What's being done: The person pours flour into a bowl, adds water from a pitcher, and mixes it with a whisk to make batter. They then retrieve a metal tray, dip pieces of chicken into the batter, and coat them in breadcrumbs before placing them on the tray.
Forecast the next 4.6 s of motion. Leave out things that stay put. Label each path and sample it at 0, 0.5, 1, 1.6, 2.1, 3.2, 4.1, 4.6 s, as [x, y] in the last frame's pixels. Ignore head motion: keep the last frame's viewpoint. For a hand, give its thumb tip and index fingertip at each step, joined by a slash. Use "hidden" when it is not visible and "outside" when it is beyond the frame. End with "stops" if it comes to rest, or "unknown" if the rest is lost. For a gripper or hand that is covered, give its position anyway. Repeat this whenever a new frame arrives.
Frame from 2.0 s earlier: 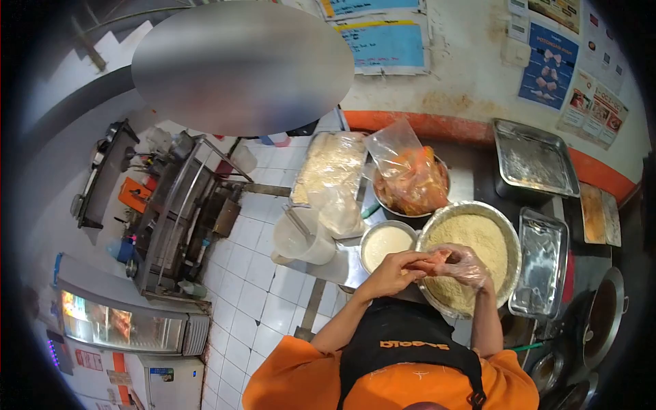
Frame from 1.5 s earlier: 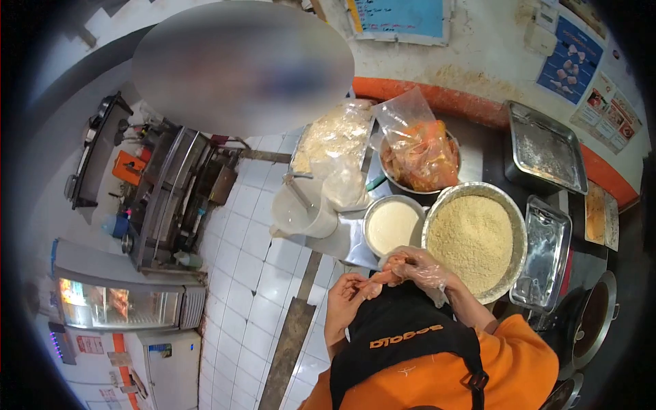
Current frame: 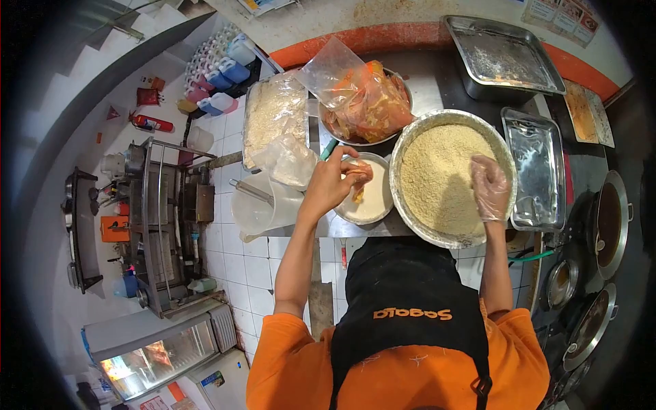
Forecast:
chicken piece: [358, 176] [360, 188] [359, 181] [357, 184] [399, 142] hidden [465, 167] [468, 169]
left hand: [358, 172]/[354, 156] [360, 192]/[356, 188] [355, 182]/[349, 180] [347, 182]/[337, 180] [402, 151]/[387, 143] [350, 197]/[345, 194] [345, 198]/[341, 196] [348, 193]/[345, 191]
right hand: [474, 165]/[473, 158] [460, 200]/[468, 155] [457, 190]/[461, 149] [447, 195]/[453, 155] [455, 195]/[462, 169] [456, 172]/[457, 149] [466, 193]/[479, 177] [452, 194]/[462, 191]

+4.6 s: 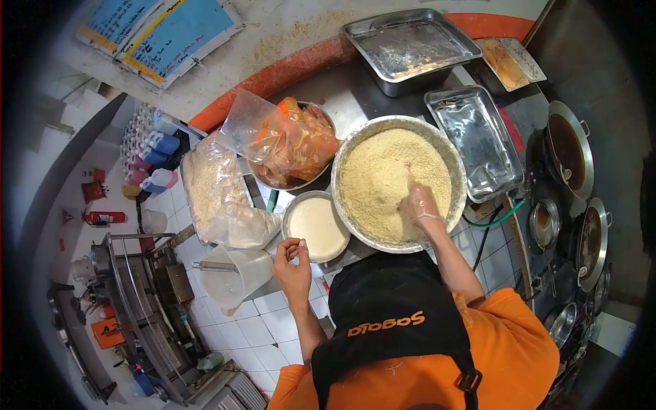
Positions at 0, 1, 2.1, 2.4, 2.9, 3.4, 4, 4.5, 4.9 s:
chicken piece: [408, 172] hidden [451, 103] [439, 109] [447, 105] [440, 109] stops
left hand: [302, 243]/[298, 242] [301, 227]/[296, 226] [289, 222]/[284, 222] [286, 219]/[282, 218] [257, 166]/[254, 159] [284, 148]/[284, 145] [297, 151]/[288, 148] [278, 162]/[273, 153] [287, 161]/[280, 170]
right hand: [401, 201]/[410, 194] [414, 169]/[411, 157] [461, 88]/[457, 90] [449, 94]/[447, 97] [431, 113]/[439, 116] [455, 127]/[457, 126] [477, 126]/[476, 125] [474, 126]/[471, 121] [476, 139]/[474, 134]

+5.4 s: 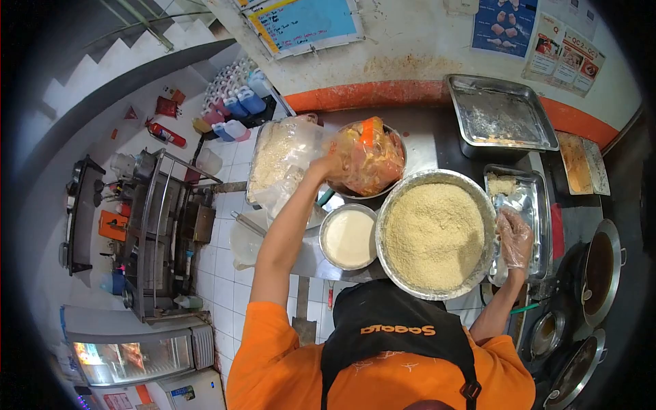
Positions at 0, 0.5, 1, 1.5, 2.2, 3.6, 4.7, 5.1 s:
chicken piece: hidden hidden [367, 147] [373, 210] [348, 240] [343, 230] [436, 233] [440, 227]
left hand: [347, 171]/[347, 159] [344, 178]/[342, 175] [376, 152]/[377, 146] [360, 204]/[361, 198] [358, 240]/[355, 238] [344, 230]/[340, 222] [342, 239]/[337, 237] [347, 225]/[340, 227]
right hand: [502, 217]/[502, 211] [497, 220]/[498, 213] [452, 202]/[453, 183] [389, 214]/[386, 206] [428, 231]/[434, 215] [420, 255]/[422, 221] [435, 238]/[445, 228] [446, 222]/[456, 207]

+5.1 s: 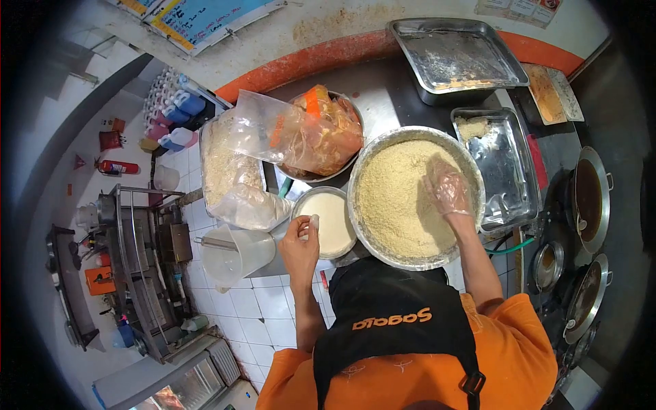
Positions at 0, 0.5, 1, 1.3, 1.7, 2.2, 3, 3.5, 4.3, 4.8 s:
chicken piece: [418, 191] [423, 182] [429, 191] [423, 191] [423, 192] [453, 170] [476, 146] stops
chicken piece: hidden hidden hidden hidden hidden [295, 132] [274, 137] [292, 194] [319, 226] [324, 225]
left hand: [316, 218]/[309, 221] [289, 150]/[288, 142] [313, 151]/[313, 142] [315, 155]/[313, 149] [314, 151]/[314, 145] [305, 146]/[301, 143] [266, 133]/[267, 125] [276, 187]/[279, 178] [314, 225]/[308, 219] [314, 227]/[312, 222]
right hand: [423, 184]/[430, 165] [420, 194]/[430, 172] [411, 219]/[425, 207] [417, 203]/[422, 184] [423, 187]/[436, 177] [465, 160]/[461, 157] [484, 140]/[489, 142] [499, 137]/[500, 132] [442, 177]/[439, 159] [406, 220]/[398, 189]

